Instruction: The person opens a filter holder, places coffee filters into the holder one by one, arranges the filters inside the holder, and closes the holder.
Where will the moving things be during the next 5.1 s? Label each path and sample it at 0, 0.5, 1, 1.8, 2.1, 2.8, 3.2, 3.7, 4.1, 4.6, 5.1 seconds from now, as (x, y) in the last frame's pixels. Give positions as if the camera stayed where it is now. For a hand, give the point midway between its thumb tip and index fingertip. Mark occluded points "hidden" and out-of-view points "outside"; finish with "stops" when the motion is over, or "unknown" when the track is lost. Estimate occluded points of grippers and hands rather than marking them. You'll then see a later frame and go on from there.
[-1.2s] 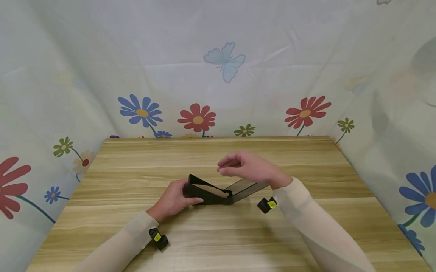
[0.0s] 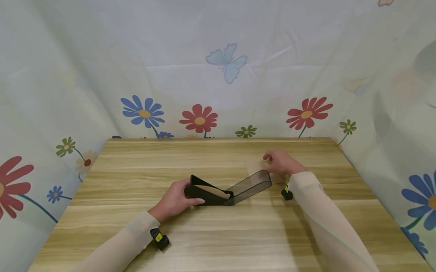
brown paper coffee filter: (262, 173) (262, 173) (262, 171) (260, 169) (260, 168) (259, 165) (262, 157) (254, 150) (243, 149) (233, 159) (225, 167)
right hand: (265, 164) (264, 166) (264, 168) (265, 170) (263, 165) (266, 163) (269, 157) (260, 152) (253, 152) (242, 162) (232, 171)

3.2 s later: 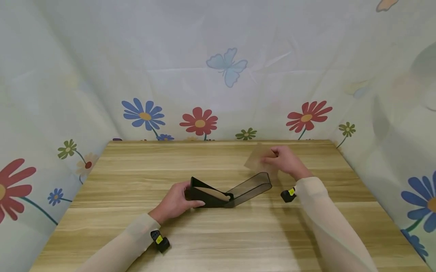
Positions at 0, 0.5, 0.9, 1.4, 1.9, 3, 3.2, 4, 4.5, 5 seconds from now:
brown paper coffee filter: (261, 161) (253, 154) (242, 154) (231, 166) (224, 174) (214, 186) (212, 187) (212, 190) stops
right hand: (268, 160) (260, 155) (252, 155) (242, 166) (232, 174) (228, 185) (225, 187) (220, 193) (220, 195) (216, 199)

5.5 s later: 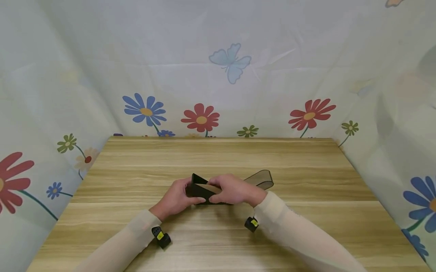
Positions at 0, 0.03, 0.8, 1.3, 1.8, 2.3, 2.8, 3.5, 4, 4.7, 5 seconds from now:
right hand: (211, 195) (211, 195) (221, 186) (230, 174) (246, 173) (257, 177) (259, 178) (240, 176) (226, 180) (220, 183) (217, 183)

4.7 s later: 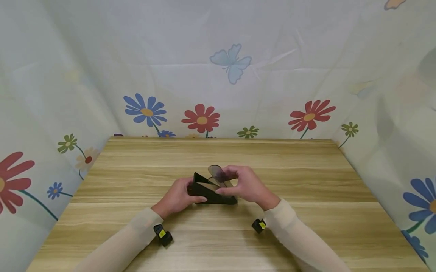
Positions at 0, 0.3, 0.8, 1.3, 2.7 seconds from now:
right hand: (220, 183) (218, 183) (215, 185) (211, 186) (219, 191)

